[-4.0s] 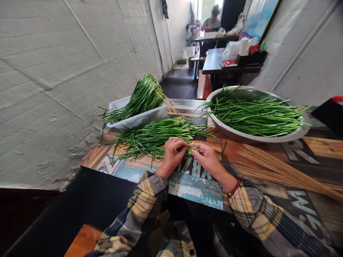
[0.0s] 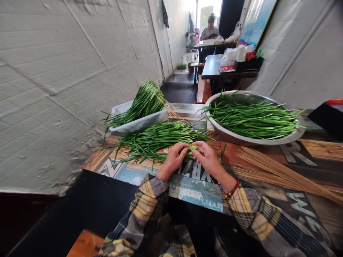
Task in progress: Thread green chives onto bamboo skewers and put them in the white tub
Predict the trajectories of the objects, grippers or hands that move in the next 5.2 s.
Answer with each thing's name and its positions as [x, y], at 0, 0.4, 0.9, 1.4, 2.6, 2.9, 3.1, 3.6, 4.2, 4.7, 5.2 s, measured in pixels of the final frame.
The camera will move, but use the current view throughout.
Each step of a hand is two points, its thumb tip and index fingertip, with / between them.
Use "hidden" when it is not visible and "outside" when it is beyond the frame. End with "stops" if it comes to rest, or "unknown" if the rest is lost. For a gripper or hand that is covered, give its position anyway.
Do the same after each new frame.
bamboo skewer: [204, 167] [206, 170] [207, 169] [206, 170] [201, 181] [204, 180] [204, 180] [201, 174] [205, 172] stops
left hand: [188, 149]/[191, 149] [185, 146]/[186, 151] [188, 146]/[185, 154] [190, 148]/[185, 157] [172, 139]/[174, 137] [177, 137]/[180, 137] [179, 134]/[182, 134] [181, 137]/[181, 138] [185, 139]/[187, 140] stops
right hand: [192, 150]/[192, 146] [193, 150]/[191, 154] [192, 153]/[189, 157] [193, 155]/[190, 160] [195, 147]/[197, 150] [192, 149]/[195, 152] [193, 147]/[194, 150] [191, 145]/[191, 146] [192, 146]/[188, 144] stops

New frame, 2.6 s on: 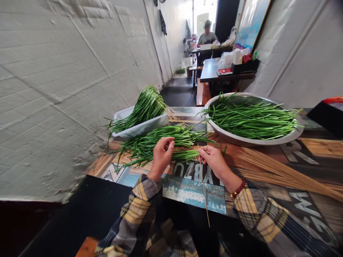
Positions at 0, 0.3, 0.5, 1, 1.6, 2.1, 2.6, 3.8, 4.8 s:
bamboo skewer: [203, 183] [206, 183] [206, 182] [203, 176] [207, 175] stops
left hand: [173, 142]/[175, 140] [178, 140]/[181, 140] [180, 137]/[183, 137] [182, 140]/[182, 141] [186, 142]/[188, 143] [187, 144]/[189, 145] stops
right hand: [196, 150]/[198, 152] [193, 152]/[196, 154] [194, 149]/[196, 153] [192, 147]/[192, 148] [193, 148]/[189, 147] [193, 149]/[189, 145] [193, 150]/[188, 145] [194, 150]/[188, 145] [194, 150]/[192, 142]

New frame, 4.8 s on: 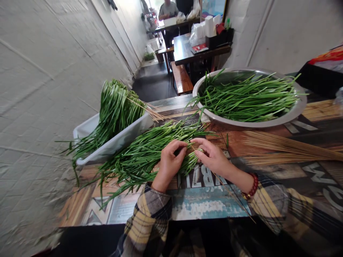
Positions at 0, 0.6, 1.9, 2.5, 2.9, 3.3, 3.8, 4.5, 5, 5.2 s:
left hand: [186, 148]/[189, 148] [186, 148]/[189, 149] [180, 145]/[182, 147] [184, 147]/[188, 148] [184, 147]/[189, 148] [185, 148]/[189, 148] [185, 149]/[188, 149] [186, 150]/[190, 151] [182, 146]/[187, 145] [177, 144]/[180, 143]
right hand: [195, 152]/[190, 143] [195, 153]/[191, 145] [193, 155]/[190, 152] [194, 154]/[188, 150] [194, 154]/[188, 149] [194, 154]/[188, 148] [195, 154]/[189, 141] [195, 155]/[191, 147] [193, 154]/[192, 148] [193, 155]/[191, 152]

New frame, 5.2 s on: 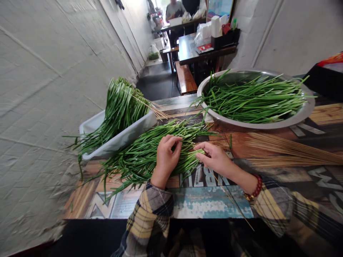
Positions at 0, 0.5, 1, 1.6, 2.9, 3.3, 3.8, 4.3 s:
left hand: [181, 142]/[184, 141] [185, 150]/[186, 151] [185, 148]/[187, 149] [183, 146]/[185, 147] [189, 148]/[191, 149] [189, 148]/[192, 150] [190, 149]/[192, 151] [182, 144]/[187, 144]
right hand: [196, 154]/[194, 151] [196, 156]/[194, 152] [196, 156]/[193, 152] [196, 154]/[193, 151] [197, 154]/[191, 148] [197, 154]/[191, 148] [198, 154]/[193, 144] [197, 154]/[195, 147]

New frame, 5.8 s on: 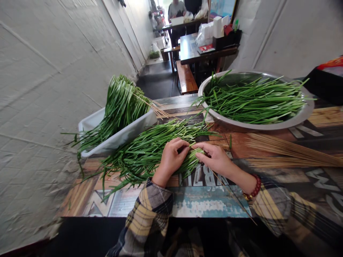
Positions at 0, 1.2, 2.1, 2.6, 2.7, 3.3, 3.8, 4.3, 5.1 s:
left hand: [189, 147]/[191, 149] [190, 148]/[193, 150] [183, 145]/[185, 145] [184, 144]/[187, 144] [186, 145]/[188, 145] [188, 146]/[191, 148] [189, 146]/[192, 148] [189, 147]/[193, 148] [184, 143]/[188, 143]
right hand: [196, 154]/[191, 148] [198, 154]/[194, 145] [197, 155]/[194, 150] [197, 154]/[193, 148] [197, 154]/[193, 148] [197, 153]/[192, 147] [197, 152]/[192, 147] [198, 152]/[194, 141] [197, 153]/[194, 147]

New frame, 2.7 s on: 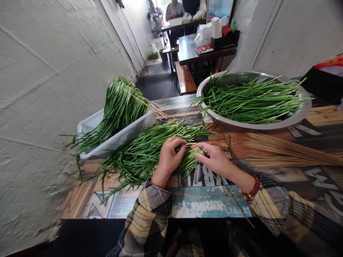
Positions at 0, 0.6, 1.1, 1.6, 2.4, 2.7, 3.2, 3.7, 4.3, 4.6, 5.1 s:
right hand: [196, 154]/[192, 149] [196, 153]/[191, 148] [196, 153]/[191, 147] [197, 153]/[193, 141] [196, 154]/[193, 147] stops

